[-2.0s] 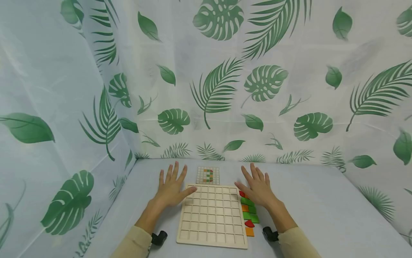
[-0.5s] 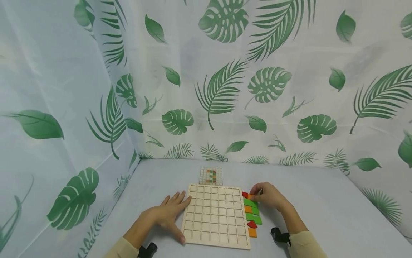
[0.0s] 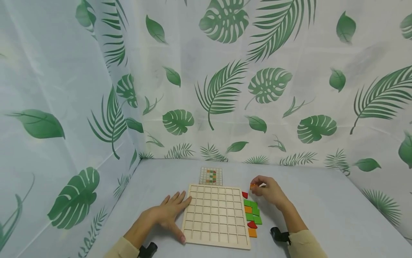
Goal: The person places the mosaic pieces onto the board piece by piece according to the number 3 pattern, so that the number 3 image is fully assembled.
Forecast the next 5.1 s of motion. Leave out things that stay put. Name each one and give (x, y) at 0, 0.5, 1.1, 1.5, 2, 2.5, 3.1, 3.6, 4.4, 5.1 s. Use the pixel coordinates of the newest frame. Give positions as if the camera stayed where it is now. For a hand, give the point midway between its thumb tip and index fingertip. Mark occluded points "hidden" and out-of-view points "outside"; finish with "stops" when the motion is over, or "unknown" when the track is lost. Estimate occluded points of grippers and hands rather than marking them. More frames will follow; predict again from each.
orange square tile: (253, 186) (241, 177) (226, 178) (212, 181) (207, 190) (208, 194) stops
right hand: (257, 186) (247, 176) (231, 178) (219, 182) (213, 189) (212, 194) (213, 197) (212, 196) (236, 181) (247, 185)

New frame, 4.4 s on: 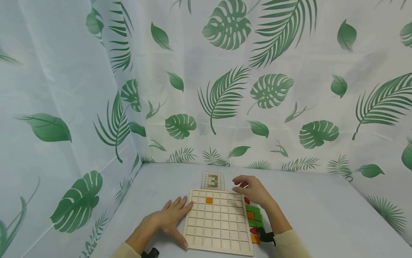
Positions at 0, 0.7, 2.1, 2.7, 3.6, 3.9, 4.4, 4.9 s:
green square tile: (249, 208) (249, 208) (249, 208) (249, 208) (249, 200) (246, 191) (241, 187) (230, 189)
right hand: (238, 185) (249, 190) (255, 205) (254, 208) (253, 201) (251, 193) (244, 187) (234, 188)

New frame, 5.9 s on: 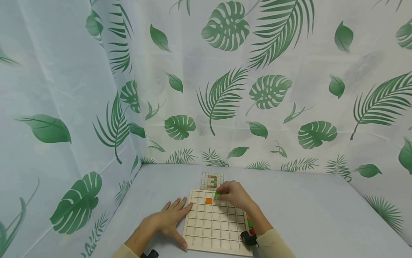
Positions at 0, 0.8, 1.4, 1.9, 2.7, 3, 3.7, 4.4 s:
red quarter-circle tile: (246, 200) (246, 200) (246, 200) (246, 200) (247, 200) (247, 200) (246, 199) (229, 191)
right hand: (223, 195) (223, 201) (222, 203) (222, 202) (250, 196) (252, 198) (253, 197) (235, 188)

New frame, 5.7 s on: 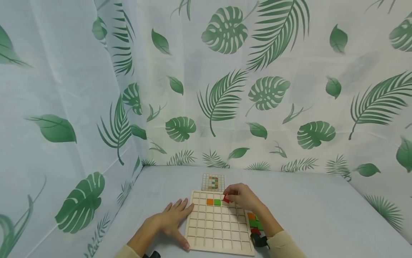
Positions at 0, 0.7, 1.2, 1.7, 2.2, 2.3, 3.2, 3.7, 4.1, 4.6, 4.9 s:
right hand: (231, 195) (229, 198) (230, 198) (229, 202) (230, 201) (231, 199) (247, 192) (254, 199) (258, 204) (263, 209) (264, 210)

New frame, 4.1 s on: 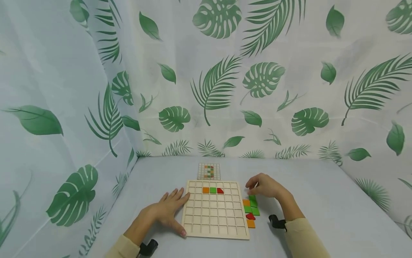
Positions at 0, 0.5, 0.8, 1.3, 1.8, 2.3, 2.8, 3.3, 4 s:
green square tile: (252, 198) (252, 197) (252, 197) (252, 197) (252, 197) (248, 187) (241, 181) (236, 183) (226, 185)
right hand: (253, 192) (258, 197) (259, 197) (259, 196) (258, 196) (255, 186) (249, 180) (241, 184) (232, 184)

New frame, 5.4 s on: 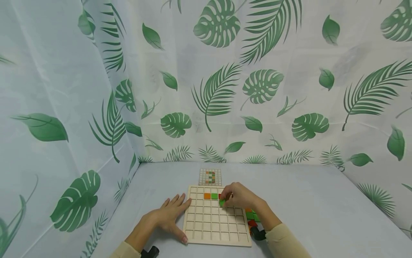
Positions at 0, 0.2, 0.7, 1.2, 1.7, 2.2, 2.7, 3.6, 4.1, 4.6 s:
right hand: (228, 204) (228, 203) (228, 204) (228, 204) (228, 204) (228, 204) (229, 200) (238, 193) (244, 194) (248, 201)

